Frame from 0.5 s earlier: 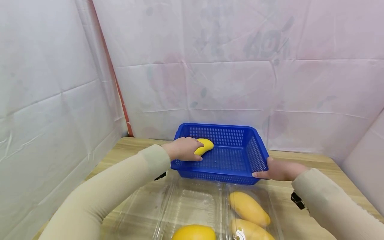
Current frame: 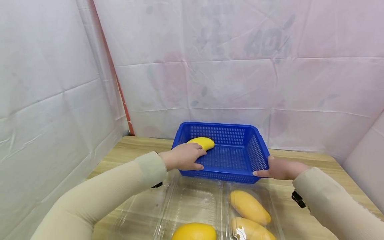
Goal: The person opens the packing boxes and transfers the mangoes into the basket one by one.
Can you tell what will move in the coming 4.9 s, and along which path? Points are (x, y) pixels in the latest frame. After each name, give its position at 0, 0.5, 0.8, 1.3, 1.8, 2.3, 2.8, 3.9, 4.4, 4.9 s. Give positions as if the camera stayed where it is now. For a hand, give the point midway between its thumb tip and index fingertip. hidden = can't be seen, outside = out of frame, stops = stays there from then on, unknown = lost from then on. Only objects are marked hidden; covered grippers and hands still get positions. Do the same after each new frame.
orange-yellow mango: (194, 233) (194, 233) (194, 233) (194, 233) (194, 233) (194, 233) (202, 235) (203, 233) (201, 228) (201, 217)
left hand: (211, 162) (211, 169) (212, 175) (218, 194) (216, 230) (215, 238) outside (214, 238) (213, 234) (212, 222)

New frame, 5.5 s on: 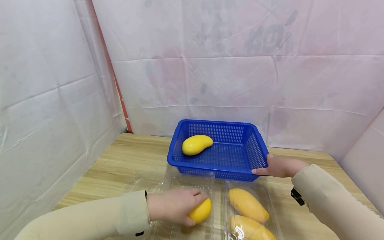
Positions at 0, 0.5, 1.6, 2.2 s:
orange-yellow mango: (198, 210) (196, 205) (198, 170) hidden
left hand: (208, 213) (204, 208) (206, 172) unknown

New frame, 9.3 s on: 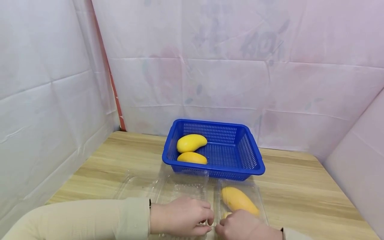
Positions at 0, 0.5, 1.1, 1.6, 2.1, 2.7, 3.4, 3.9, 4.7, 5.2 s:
clear plastic clamshell box: (242, 213) (244, 214) (241, 209) (234, 207) (233, 206) (232, 208) (233, 209) stops
left hand: (216, 233) (215, 239) (216, 235) (221, 231) (223, 232) (221, 236) (218, 235) (217, 197) (219, 185) (219, 184)
right hand: outside outside (235, 236) (227, 231) (229, 231) (227, 238) (229, 239) outside (224, 187) (219, 182)

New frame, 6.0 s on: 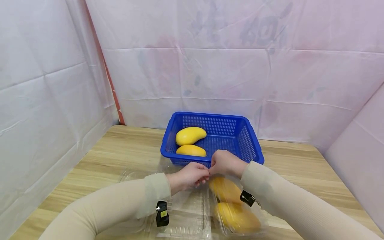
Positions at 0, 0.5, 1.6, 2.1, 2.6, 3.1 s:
right hand: (220, 173) (218, 173) (219, 174) (226, 168) (235, 164) (251, 161)

